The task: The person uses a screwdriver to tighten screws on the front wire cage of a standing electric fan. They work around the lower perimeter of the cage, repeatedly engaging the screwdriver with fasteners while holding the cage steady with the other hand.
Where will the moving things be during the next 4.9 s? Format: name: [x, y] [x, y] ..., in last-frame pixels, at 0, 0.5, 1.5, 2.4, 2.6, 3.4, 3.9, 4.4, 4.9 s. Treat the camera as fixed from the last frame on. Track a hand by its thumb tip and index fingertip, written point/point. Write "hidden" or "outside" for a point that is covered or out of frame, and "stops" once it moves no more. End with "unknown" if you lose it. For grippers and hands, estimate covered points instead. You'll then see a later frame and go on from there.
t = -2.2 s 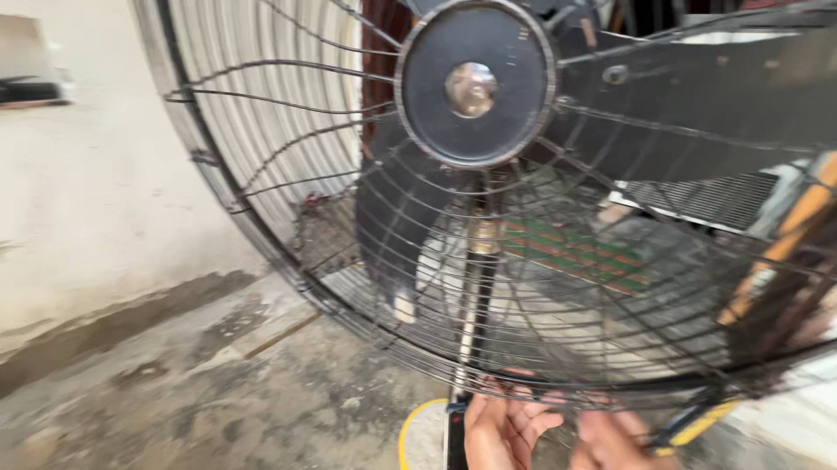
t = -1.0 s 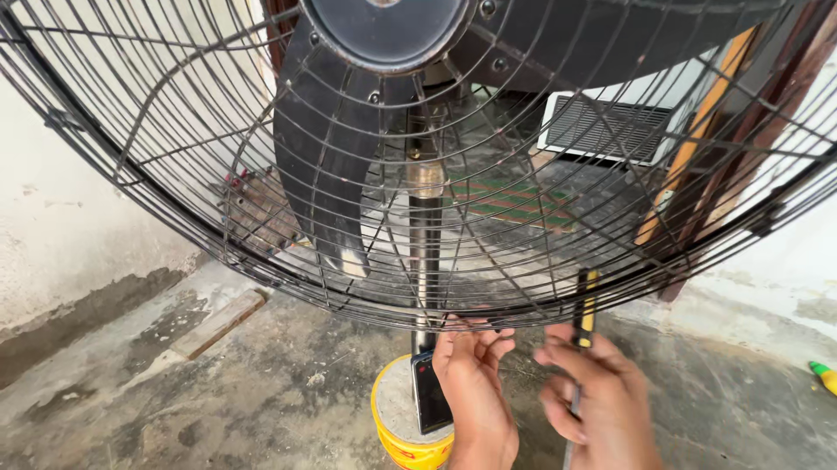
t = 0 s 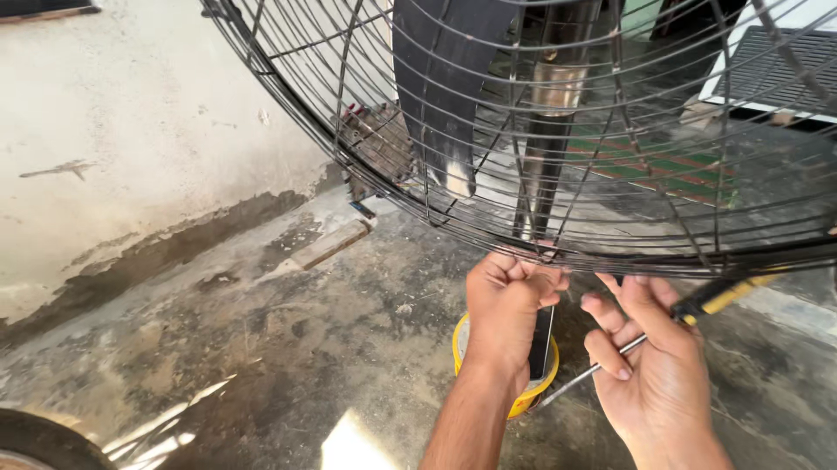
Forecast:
yellow and black screwdriver: [680, 317] [688, 325] [691, 332] [685, 317] [694, 315] [682, 317] [687, 319] [678, 306] [691, 298]
standing fan with black wire cage: [549, 85] [554, 56] [561, 57] [539, 36] [540, 35] outside outside outside outside
left hand: [550, 277]/[554, 257] [558, 271]/[562, 261] [566, 266]/[565, 259] [549, 265]/[537, 236] [524, 252]/[492, 212] [542, 260]/[519, 219] [547, 254]/[524, 217] [547, 262]/[527, 220] [545, 252]/[527, 220]
right hand: [636, 286]/[637, 274] [632, 276]/[624, 277] [627, 273]/[627, 270] [613, 268]/[607, 275] [619, 265]/[618, 272] [606, 270]/[603, 284] [607, 295]/[608, 280] [614, 290]/[597, 271] [611, 288]/[605, 277]

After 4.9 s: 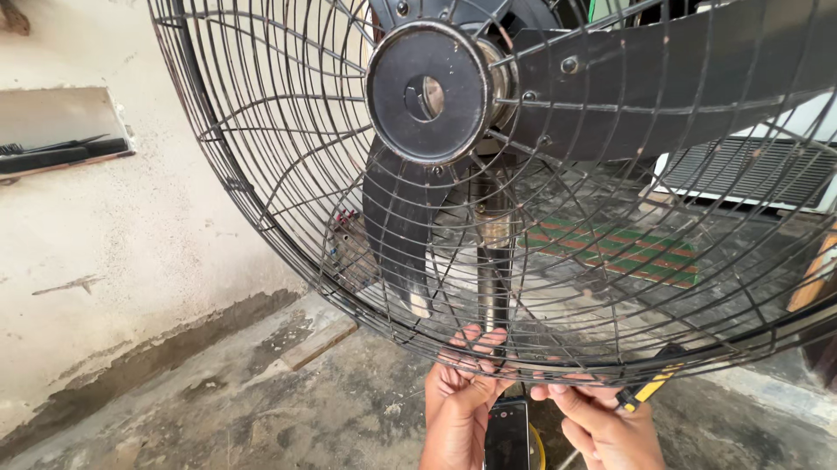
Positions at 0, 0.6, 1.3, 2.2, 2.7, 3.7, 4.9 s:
yellow and black screwdriver: [632, 397] [619, 395] [634, 404] [632, 421] [625, 421] [618, 428] [606, 417]
left hand: [490, 362]/[477, 331] [493, 363]/[478, 330] [491, 365]/[478, 331] [493, 362]/[479, 330] [493, 365]/[480, 329] [501, 378]/[484, 325] [518, 378]/[486, 325]
right hand: [562, 389]/[557, 377] [558, 386]/[551, 377] [581, 396]/[566, 386] [567, 382]/[579, 383] [558, 380]/[559, 374] [557, 378]/[558, 380] [560, 370]/[567, 373]

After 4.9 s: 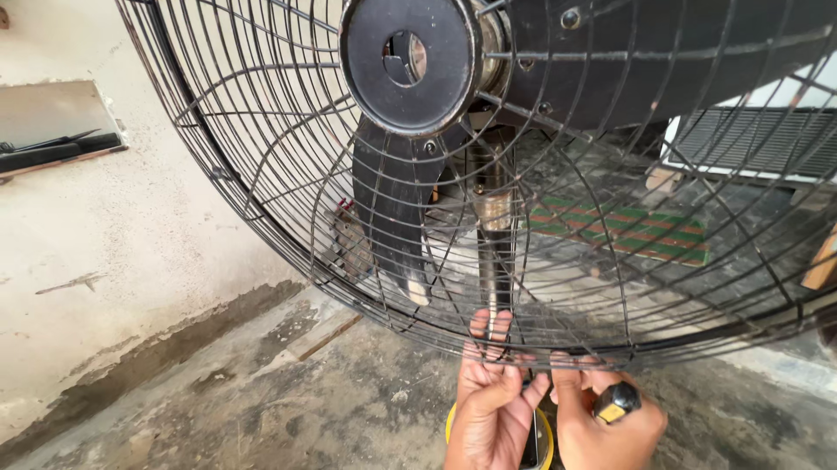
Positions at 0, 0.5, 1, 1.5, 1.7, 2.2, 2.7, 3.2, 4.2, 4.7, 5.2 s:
yellow and black screwdriver: [611, 409] [629, 414] [639, 407] [633, 399] [636, 399] [632, 402] [620, 402] [629, 411] outside outside outside
standing fan with black wire cage: [451, 124] [449, 119] [453, 110] [440, 108] [443, 106] [440, 114] [448, 114] [443, 111] [451, 123] [448, 141] [450, 149]
left hand: [517, 371]/[484, 315] [525, 368]/[485, 320] [523, 367]/[487, 322] [525, 371]/[486, 322] [528, 369]/[486, 321] [524, 366]/[483, 320] [531, 369]/[487, 320] [524, 361]/[482, 317] [560, 385]/[568, 382] [576, 379]/[579, 384] [568, 382]/[575, 373]
right hand: [562, 361]/[569, 363] [565, 377]/[569, 371] [563, 385]/[557, 371] [556, 381]/[555, 374] [559, 377]/[560, 369] [571, 373]/[554, 375] [555, 381]/[543, 359] [568, 381]/[554, 367] outside/[581, 467] outside outside

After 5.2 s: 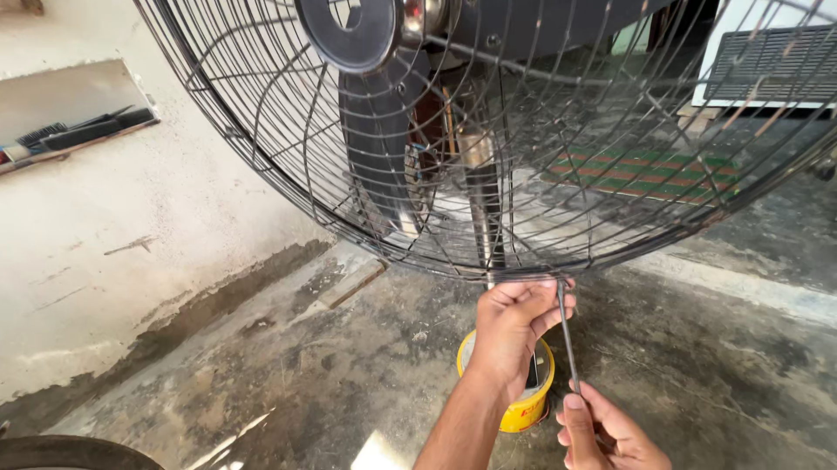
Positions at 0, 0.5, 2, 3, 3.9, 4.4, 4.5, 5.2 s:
yellow and black screwdriver: [575, 385] [575, 376] [577, 367] [569, 366] [626, 332] [601, 328] stops
standing fan with black wire cage: [432, 85] [452, 139] [460, 140] [459, 142] [460, 128] [464, 131] [466, 133] [458, 135]
left hand: [550, 291]/[557, 283] [555, 291]/[567, 285] [464, 278]/[515, 248] [440, 264]/[507, 254] [440, 260]/[508, 252] [450, 268]/[508, 266] [452, 267]/[510, 265] [439, 267]/[500, 265]
right hand: [573, 403]/[578, 390] [571, 390]/[572, 378] [573, 381]/[556, 375] [571, 378]/[546, 391] [570, 294]/[568, 284] [545, 295]/[543, 288] [543, 289]/[542, 289] [534, 290]/[537, 289]

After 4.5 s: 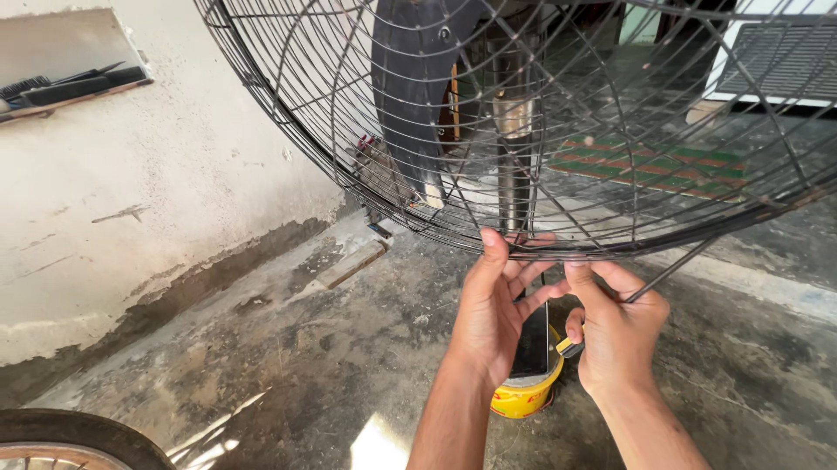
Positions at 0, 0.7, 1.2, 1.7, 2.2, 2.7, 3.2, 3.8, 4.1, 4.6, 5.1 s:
yellow and black screwdriver: [632, 299] [633, 295] [619, 304] [625, 306] [625, 307] [617, 304] [606, 308] [592, 300] [583, 295] [601, 308] [616, 302]
standing fan with black wire cage: [504, 85] [495, 87] [493, 93] [490, 93] [495, 100] [483, 103] [488, 105] [488, 112] [485, 114] [487, 121] [493, 101]
left hand: [486, 229]/[541, 233] [472, 229]/[530, 232] [473, 228]/[530, 234] [464, 233]/[504, 232] [462, 240]/[493, 240] [463, 239]/[498, 240] [467, 240]/[498, 241] [468, 244]/[498, 237] [467, 242]/[497, 236] [468, 236]/[501, 241] [471, 237]/[504, 244]
right hand: [572, 260]/[569, 261] [563, 261]/[564, 261] [569, 262]/[565, 260] [571, 265]/[571, 263] [574, 264]/[573, 262] [562, 260]/[563, 260] [561, 258]/[559, 256] [558, 255]/[547, 265] [550, 253]/[540, 257] [559, 254]/[554, 253] [561, 257]/[552, 258]

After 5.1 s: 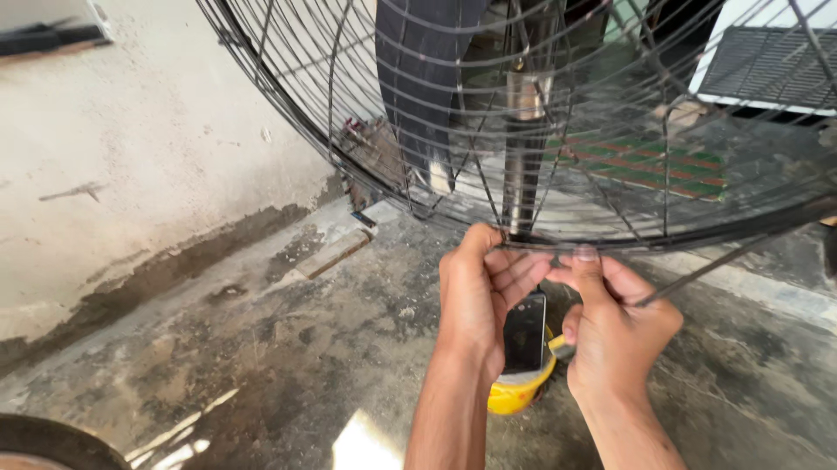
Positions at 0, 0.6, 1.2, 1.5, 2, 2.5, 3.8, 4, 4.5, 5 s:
yellow and black screwdriver: [643, 303] [646, 307] [643, 313] [643, 310] [629, 312] [642, 305] [596, 326] [593, 324] [591, 328] [600, 323]
standing fan with black wire cage: [521, 78] [519, 77] [519, 77] [518, 75] [517, 75] [517, 79] [513, 98] [513, 101] [515, 101] [517, 93]
left hand: [492, 229]/[525, 238] [490, 228]/[507, 240] [494, 227]/[518, 239] [490, 227]/[509, 240] [489, 226]/[508, 240] [491, 232]/[518, 240] [494, 231]/[522, 239] [496, 231]/[524, 238] [495, 233]/[521, 242] [488, 223]/[524, 231]
right hand: [584, 254]/[572, 255] [584, 255]/[582, 255] [591, 254]/[585, 255] [594, 253]/[593, 252] [610, 256]/[603, 245] [601, 257]/[605, 250] [603, 255]/[587, 260] [606, 257]/[585, 253] [604, 255]/[590, 260] [598, 261]/[592, 254]

